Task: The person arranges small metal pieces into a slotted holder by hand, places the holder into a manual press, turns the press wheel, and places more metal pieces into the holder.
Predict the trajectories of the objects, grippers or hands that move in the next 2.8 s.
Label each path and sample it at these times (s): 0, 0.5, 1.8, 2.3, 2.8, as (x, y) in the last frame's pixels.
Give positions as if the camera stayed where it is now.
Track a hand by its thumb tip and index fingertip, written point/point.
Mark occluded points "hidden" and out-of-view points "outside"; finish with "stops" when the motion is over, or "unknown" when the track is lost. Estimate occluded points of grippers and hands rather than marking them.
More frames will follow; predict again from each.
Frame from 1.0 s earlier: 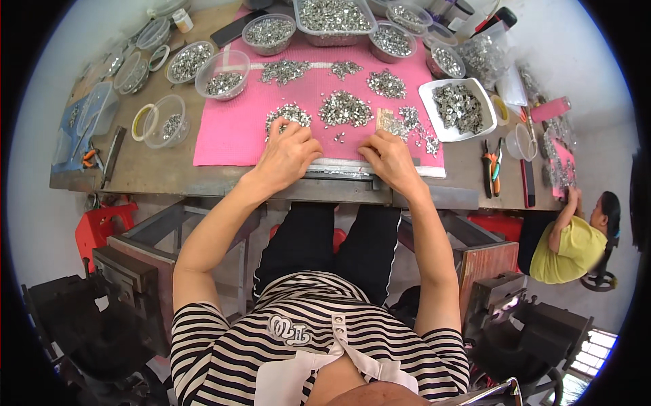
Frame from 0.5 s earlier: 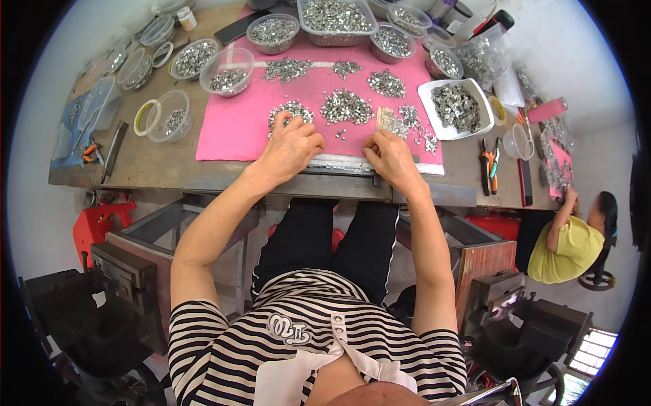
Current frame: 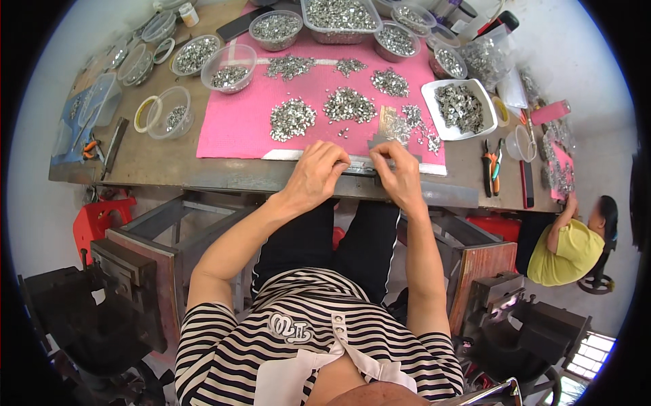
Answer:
right hand: (374, 154)/(376, 152) (369, 167)/(371, 165) (399, 153)/(397, 147) (393, 152)/(389, 145) (396, 155)/(392, 142)

